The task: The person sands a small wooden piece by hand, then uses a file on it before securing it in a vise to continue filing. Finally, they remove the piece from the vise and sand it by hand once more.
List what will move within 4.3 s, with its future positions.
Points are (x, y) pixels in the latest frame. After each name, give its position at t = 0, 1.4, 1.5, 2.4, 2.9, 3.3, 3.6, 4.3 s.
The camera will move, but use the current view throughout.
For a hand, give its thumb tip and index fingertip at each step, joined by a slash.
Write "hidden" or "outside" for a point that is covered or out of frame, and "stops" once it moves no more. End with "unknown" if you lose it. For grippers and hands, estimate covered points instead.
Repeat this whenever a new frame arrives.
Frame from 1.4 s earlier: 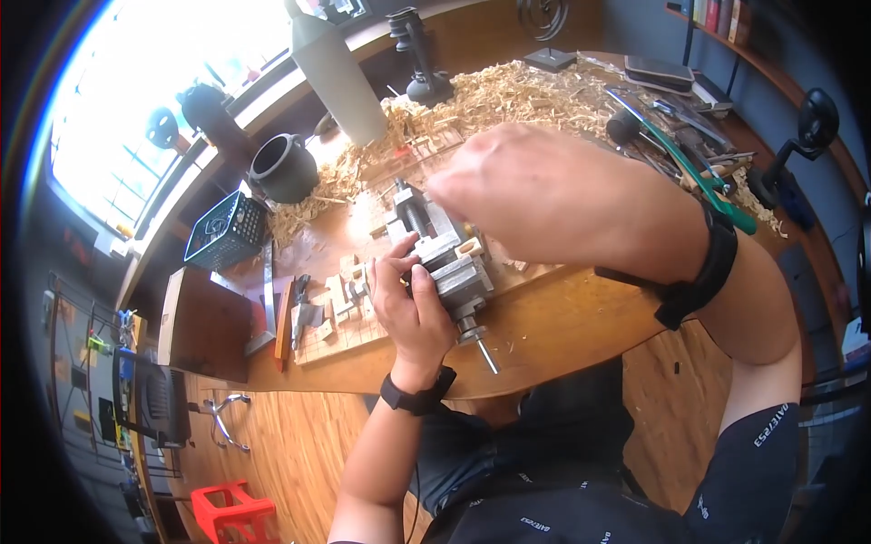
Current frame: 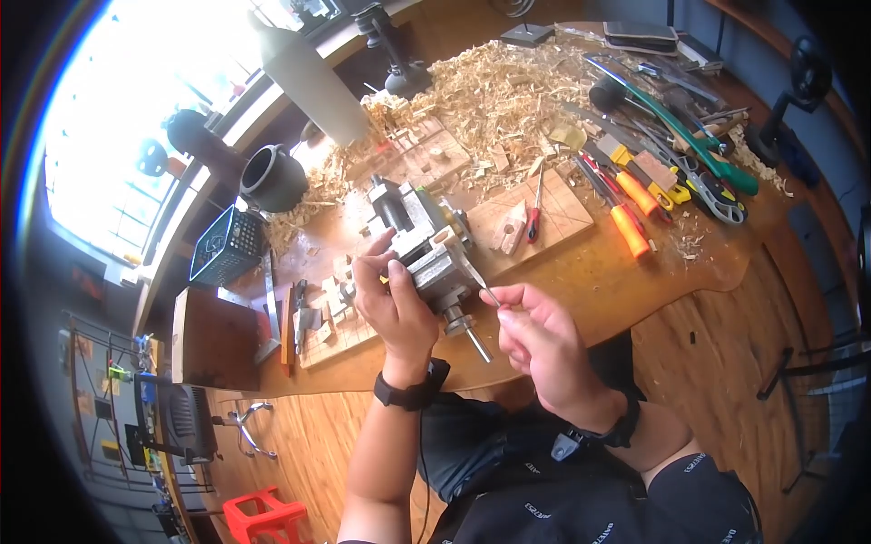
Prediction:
red-handled needle file: (487, 291) (482, 272) (480, 271) (485, 268) (485, 273) (493, 276) (500, 294) (499, 273)
right hand: (502, 308)/(483, 300) (495, 290)/(478, 277) (493, 287)/(478, 274) (489, 285)/(476, 274) (491, 292)/(479, 279) (500, 295)/(490, 278) (501, 304)/(493, 274) (516, 293)/(505, 265)

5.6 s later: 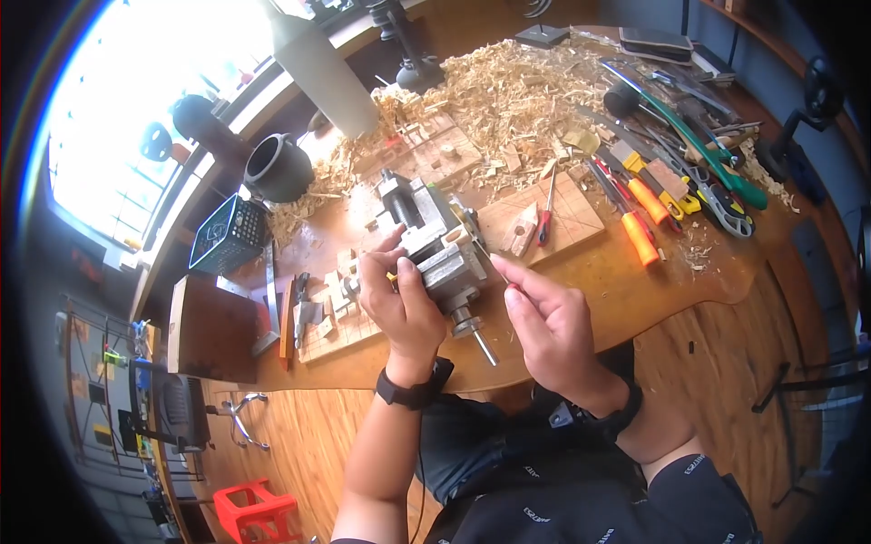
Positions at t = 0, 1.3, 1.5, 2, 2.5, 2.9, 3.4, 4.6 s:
red-handled needle file: (495, 264) (494, 269) (497, 277) (493, 274) (490, 262) (525, 233) (480, 207) (451, 202)
left hand: (403, 259)/(404, 256) (401, 260)/(403, 258) (401, 261)/(402, 262) (401, 261)/(401, 258) (400, 260)/(402, 259) (402, 260)/(404, 256) (370, 175)/(373, 189) (404, 165)/(415, 171)
right hand: (512, 294)/(497, 265) (510, 305)/(496, 265) (510, 310)/(498, 268) (511, 315)/(497, 274) (505, 297)/(489, 265) (529, 273)/(519, 242) (474, 217)/(486, 234) (454, 227)/(466, 249)

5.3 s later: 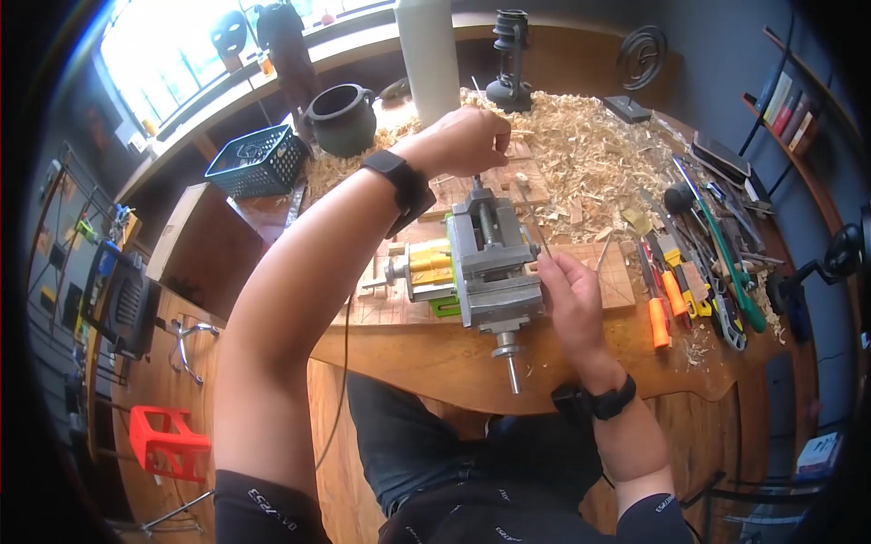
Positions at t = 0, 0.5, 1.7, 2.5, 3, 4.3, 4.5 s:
red-handled needle file: (543, 241) (554, 256) (590, 280) stops
small hollow wooden piece: (532, 265) (532, 266) (612, 275) stops
metal cross-slide vise: (491, 264) (491, 264) (493, 265) (491, 256) (488, 240) (365, 185) (362, 186)
left hand: (501, 163)/(490, 152) (500, 189)/(509, 183) (455, 215)/(438, 209) (444, 306)/(436, 244) (434, 290)/(422, 234) (336, 222)/(337, 192) (333, 220)/(336, 194)
right hand: (540, 257)/(530, 272) (542, 255)/(529, 268) (615, 262)/(626, 265) (502, 336)/(500, 348) (503, 322)/(506, 343) (358, 222)/(386, 245) (369, 220)/(388, 239)

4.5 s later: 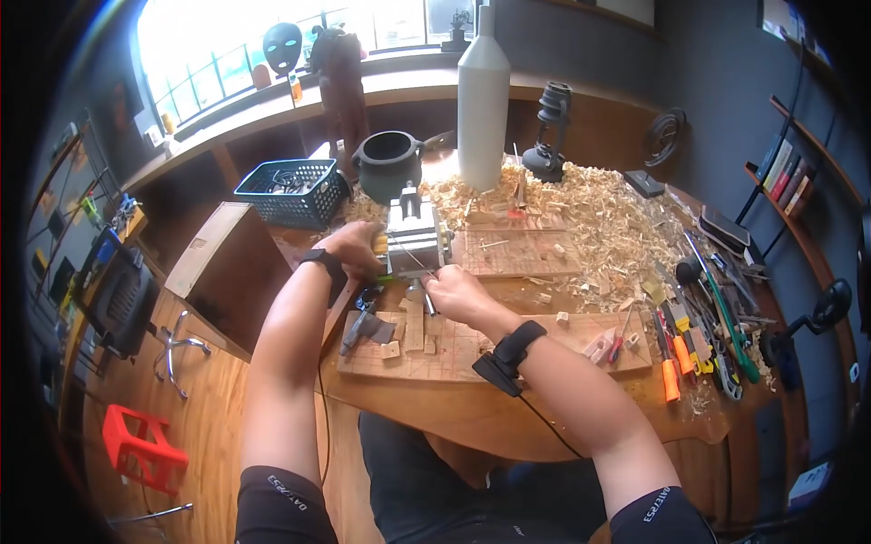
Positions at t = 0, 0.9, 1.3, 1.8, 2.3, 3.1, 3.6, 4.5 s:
red-handled needle file: (615, 347) (615, 347) (615, 347) (615, 347) (615, 347) (615, 347) (594, 336) (549, 312)
small hollow wooden piece: (633, 340) (633, 340) (633, 340) (633, 340) (633, 340) (628, 339) (567, 291) (536, 264)
small sandpaper scrap: (655, 288) (655, 288) (655, 288) (655, 287) (654, 308) (642, 336) (587, 299) hidden
left hand: (378, 269)/(380, 242) (420, 232)/(423, 229) (575, 261)/(579, 254) (557, 266)/(559, 269) (548, 266)/(552, 271) (552, 268)/(553, 275) (571, 306)/(573, 284) (542, 271)/(540, 258)
right hand: (421, 275)/(435, 295) (592, 329)/(585, 315) (670, 305)/(659, 299) (649, 295)/(661, 294) (656, 315)/(660, 306) (628, 344)/(632, 332) (574, 284)/(565, 289) (553, 331)/(553, 325)

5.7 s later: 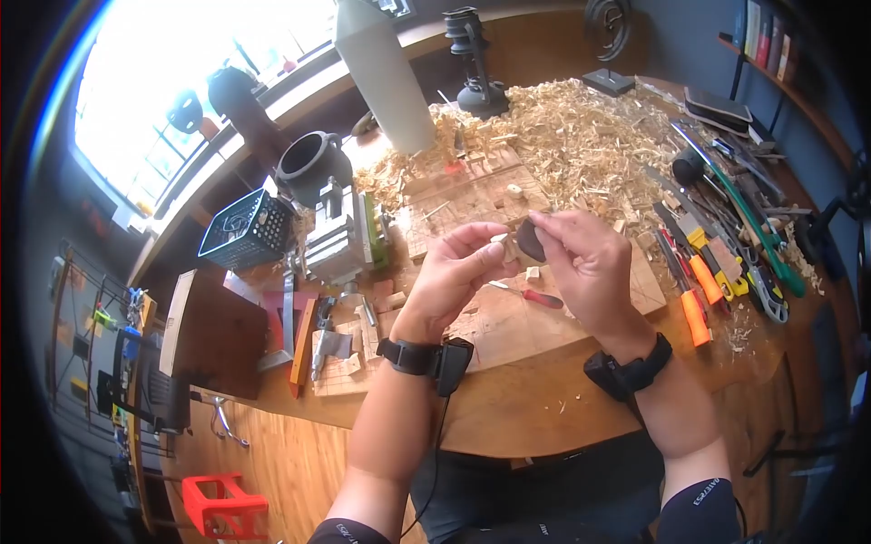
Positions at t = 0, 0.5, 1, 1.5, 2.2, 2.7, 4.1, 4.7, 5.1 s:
small sandpaper scrap: (531, 239) (523, 241) (519, 238) (524, 236) (534, 228) (520, 234) (537, 215) (530, 235) (521, 232)
left hand: (495, 244)/(504, 228) (506, 242)/(507, 225) (507, 240)/(508, 229) (506, 239)/(506, 232) (491, 233)/(503, 221) (493, 238)/(510, 225) (507, 240)/(514, 221) (513, 246)/(507, 231) (511, 249)/(507, 231)
right hand: (540, 235)/(531, 214) (529, 247)/(517, 223) (533, 249)/(517, 225) (541, 246)/(529, 221) (551, 241)/(537, 217) (539, 250)/(523, 233) (557, 238)/(540, 210) (549, 246)/(526, 222) (544, 252)/(525, 231)

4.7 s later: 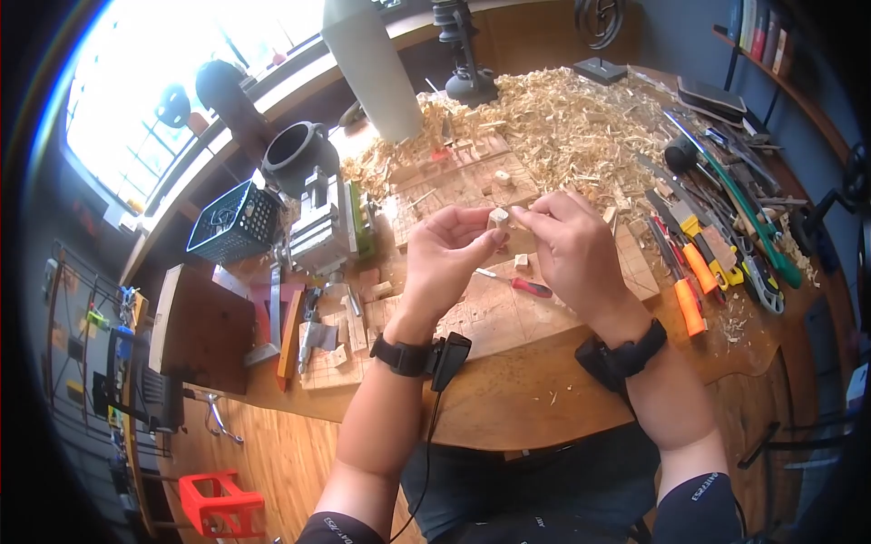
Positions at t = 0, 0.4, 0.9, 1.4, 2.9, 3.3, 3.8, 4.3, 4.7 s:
small sandpaper scrap: (517, 220) (508, 217) (505, 219) (509, 221) (524, 217) (499, 228) (522, 210) (496, 229) (498, 227)
left hand: (500, 232)/(494, 217) (498, 236)/(494, 217) (496, 232)/(496, 212) (492, 228)/(485, 193) (474, 218)/(488, 199) (475, 219)/(490, 205) (469, 216)/(484, 199) (475, 218)/(493, 199) (480, 220)/(494, 198)
right hand: (537, 231)/(513, 207) (532, 238)/(512, 216) (525, 239)/(503, 214) (538, 227)/(515, 205) (532, 216)/(531, 209) (522, 242)/(500, 223) (536, 225)/(522, 206) (515, 248)/(497, 229) (519, 245)/(502, 227)

